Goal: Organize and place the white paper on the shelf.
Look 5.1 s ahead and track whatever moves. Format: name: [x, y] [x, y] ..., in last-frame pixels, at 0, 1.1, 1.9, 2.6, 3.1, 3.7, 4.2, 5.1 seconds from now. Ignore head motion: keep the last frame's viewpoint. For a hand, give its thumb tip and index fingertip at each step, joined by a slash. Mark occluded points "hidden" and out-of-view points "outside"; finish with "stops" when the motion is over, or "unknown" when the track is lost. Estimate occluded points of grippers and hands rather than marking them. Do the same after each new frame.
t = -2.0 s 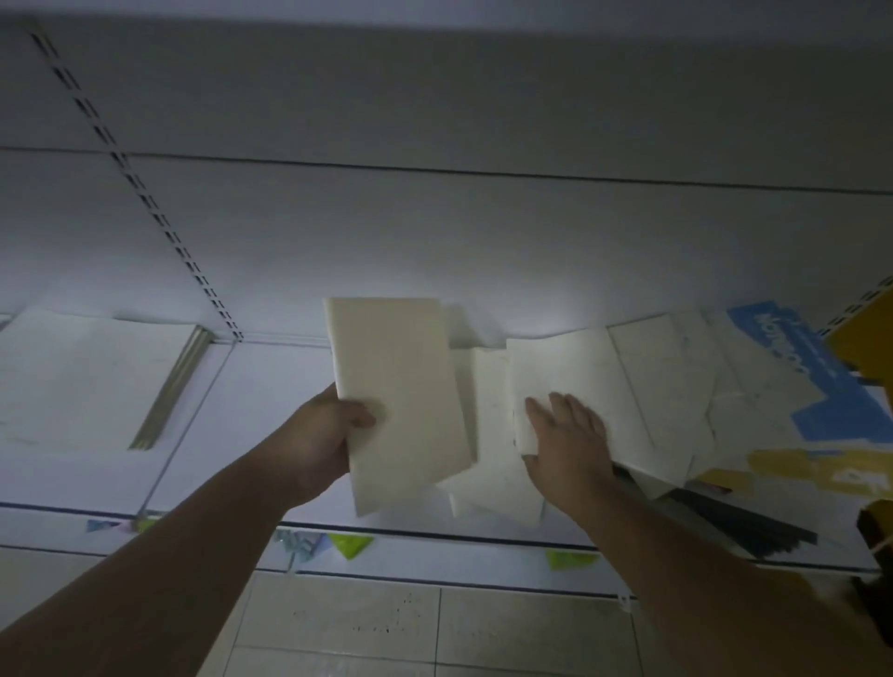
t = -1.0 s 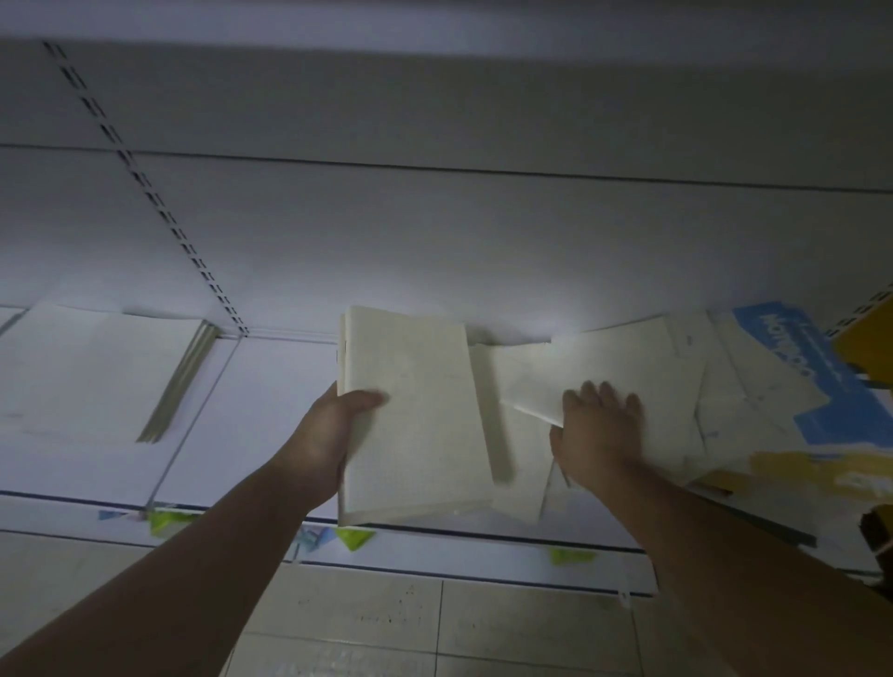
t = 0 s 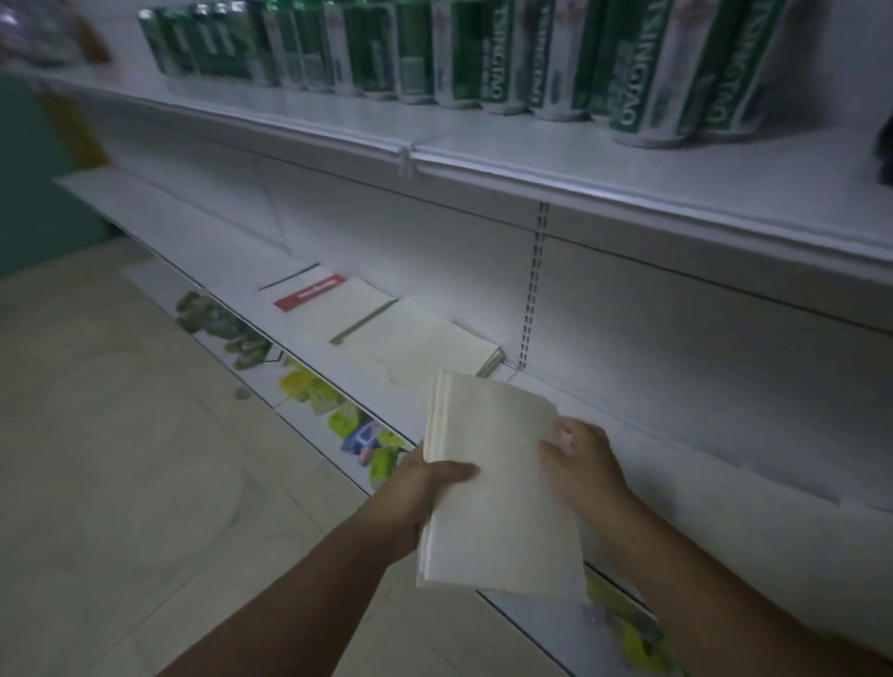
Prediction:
bunch of cream-white paper booklets: [500, 489] [399, 382] [434, 356] [445, 356] stops
bunch of cream-white paper booklets: hidden hidden hidden [744, 539] [744, 539] [744, 539] [741, 536] [721, 504]
left hand: [478, 480]/[479, 448] [362, 366]/[360, 379] [401, 349]/[402, 349] [478, 372]/[513, 344] [610, 509]/[641, 459] [702, 532]/[708, 495] [672, 519]/[666, 494] [706, 510]/[720, 491]
right hand: [539, 438]/[544, 423] [411, 387]/[413, 385] [447, 375]/[473, 366] [512, 478]/[573, 441] outside/[791, 667] outside/[882, 660] [688, 590]/[735, 551] [788, 582]/[768, 536]

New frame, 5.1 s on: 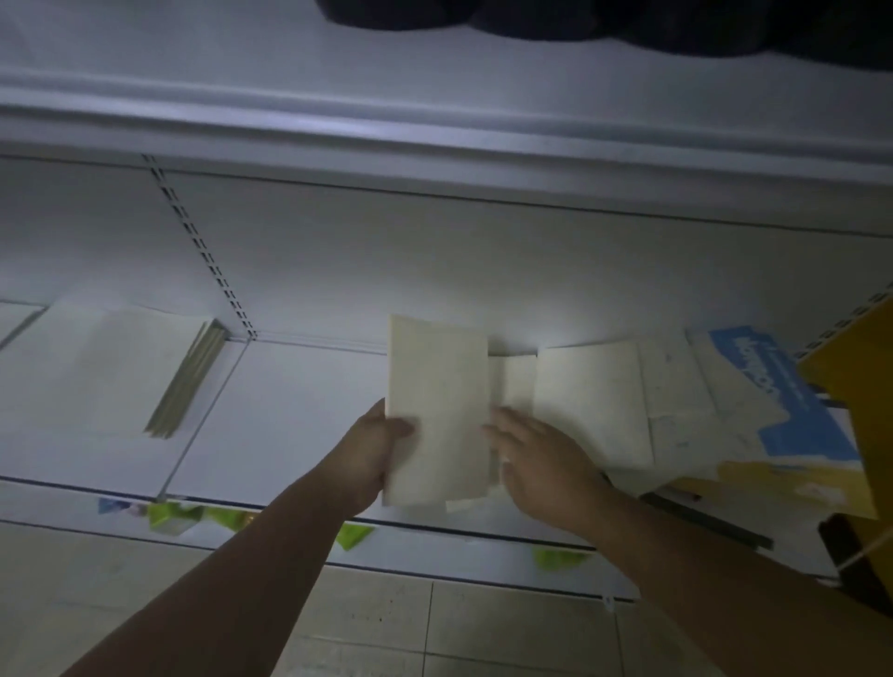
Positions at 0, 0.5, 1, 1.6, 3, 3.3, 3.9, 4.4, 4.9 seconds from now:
bunch of cream-white paper booklets: [438, 412] [414, 432] [396, 433] [315, 435] outside outside outside outside outside
left hand: [418, 429]/[430, 403] [400, 416]/[400, 394] [389, 444]/[389, 420] [282, 436]/[286, 407] outside outside outside outside outside
right hand: [497, 455]/[481, 420] [554, 416]/[546, 384] [391, 523]/[377, 456] [430, 440]/[452, 415] outside outside outside outside outside

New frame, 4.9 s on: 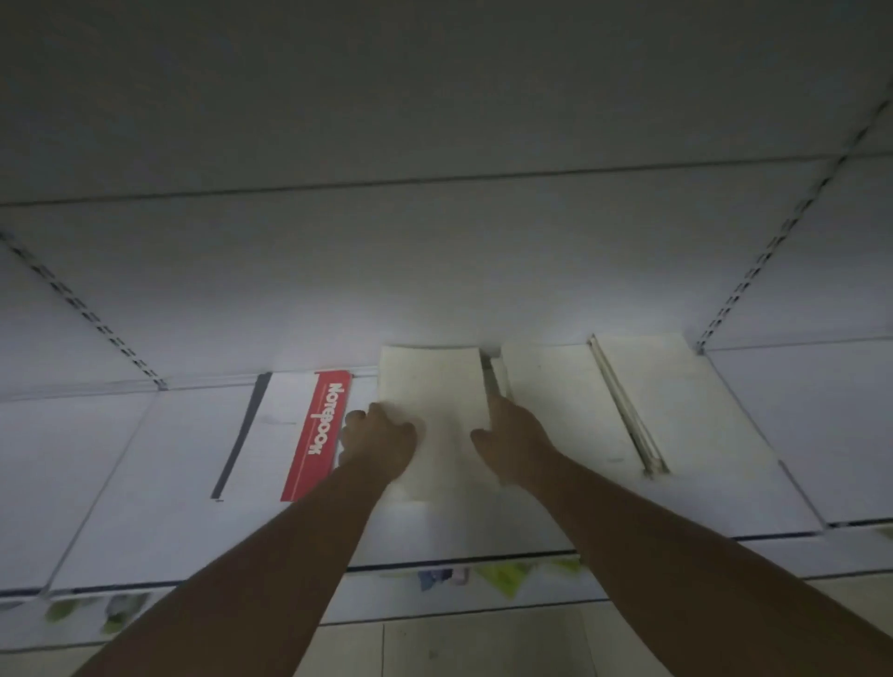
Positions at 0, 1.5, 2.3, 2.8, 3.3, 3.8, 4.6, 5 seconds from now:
bunch of cream-white paper booklets: [435, 419] hidden hidden [384, 398] stops
left hand: [406, 423]/[384, 419] outside outside outside outside outside outside outside
right hand: [479, 430]/[483, 391] outside outside outside outside outside outside outside

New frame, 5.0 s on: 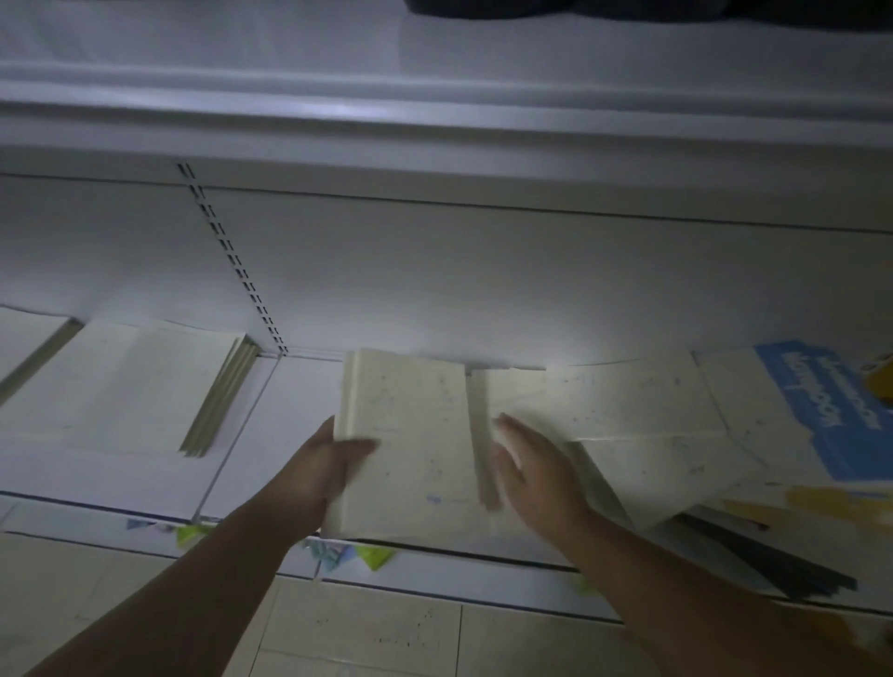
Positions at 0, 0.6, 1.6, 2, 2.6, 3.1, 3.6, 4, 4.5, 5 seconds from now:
bunch of speckled white paper booklets: [407, 447] [373, 454] [336, 481] [84, 576] outside [85, 409] [150, 386] [158, 388] stops
left hand: [383, 446]/[382, 420] [336, 444]/[346, 426] [321, 491]/[309, 454] outside/[28, 548] outside [29, 412]/[40, 433] [95, 380]/[111, 397] [65, 367]/[85, 340] outside/[26, 337] outside/[380, 527]
right hand: [486, 444]/[490, 414] [489, 480]/[491, 455] [373, 460]/[381, 412] [159, 508]/[163, 497] [13, 509]/[52, 482] [108, 419]/[123, 413] [179, 402]/[200, 374] [147, 402]/[180, 360] outside/[68, 460] outside

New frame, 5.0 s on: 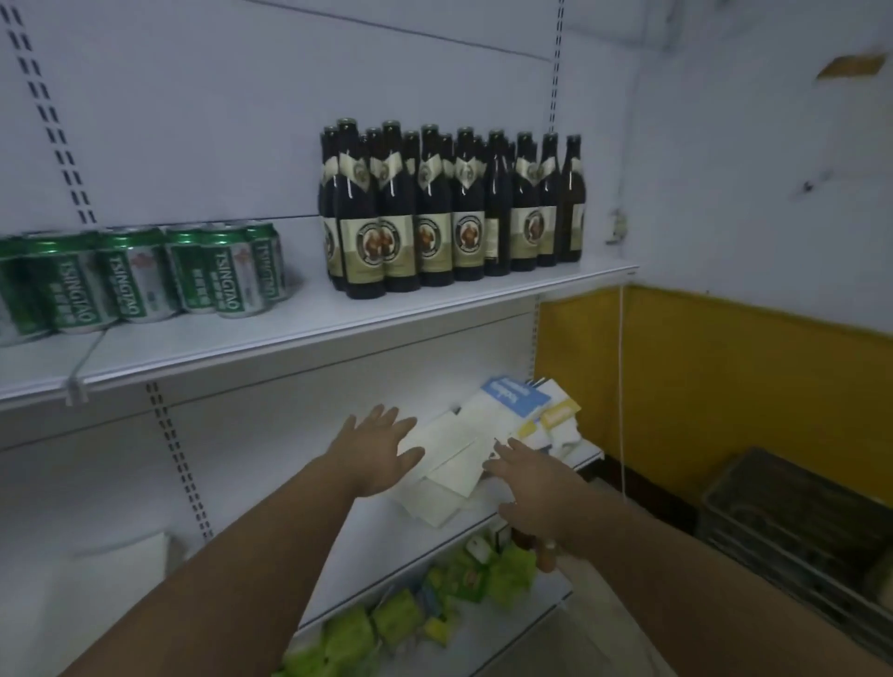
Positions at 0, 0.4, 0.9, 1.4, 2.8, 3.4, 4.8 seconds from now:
bunch of speckled white paper booklets: [440, 442] [440, 442] [440, 442] [435, 448] [377, 487] [407, 486] [330, 548]
left hand: [422, 446]/[415, 412] [417, 443]/[410, 421] [432, 477]/[421, 461] [429, 491]/[412, 484] [375, 481]/[375, 474] [411, 472]/[399, 478] [328, 551]/[292, 555]
right hand: [496, 499]/[478, 455] [497, 473]/[481, 443] [491, 463]/[484, 462] [444, 451]/[442, 457] [480, 491]/[455, 477] [442, 498]/[416, 492] [396, 521]/[372, 543]

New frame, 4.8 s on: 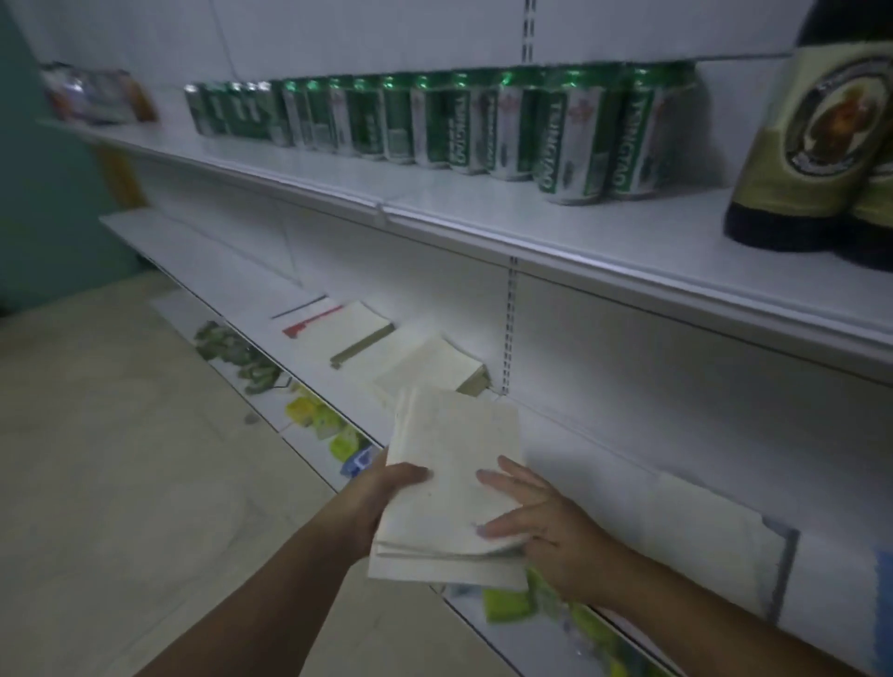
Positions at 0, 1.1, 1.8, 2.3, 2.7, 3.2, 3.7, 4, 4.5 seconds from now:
bunch of speckled white paper booklets: [453, 482] [273, 358] [345, 360] [382, 354] [388, 344] stops
left hand: [433, 480]/[437, 451] [239, 332]/[246, 332] [322, 339]/[329, 346] [365, 339]/[361, 348] [358, 325]/[366, 319] [385, 345]/[423, 325] [503, 448]/[539, 415] [611, 500]/[628, 471] [618, 539]/[633, 543]
right hand: [519, 539]/[466, 524] [281, 368]/[296, 347] [341, 359]/[352, 357] [366, 360]/[388, 352] [363, 349]/[383, 337] [371, 420]/[414, 392] [533, 605]/[588, 560] [628, 649]/[669, 615] [644, 614]/[673, 574]

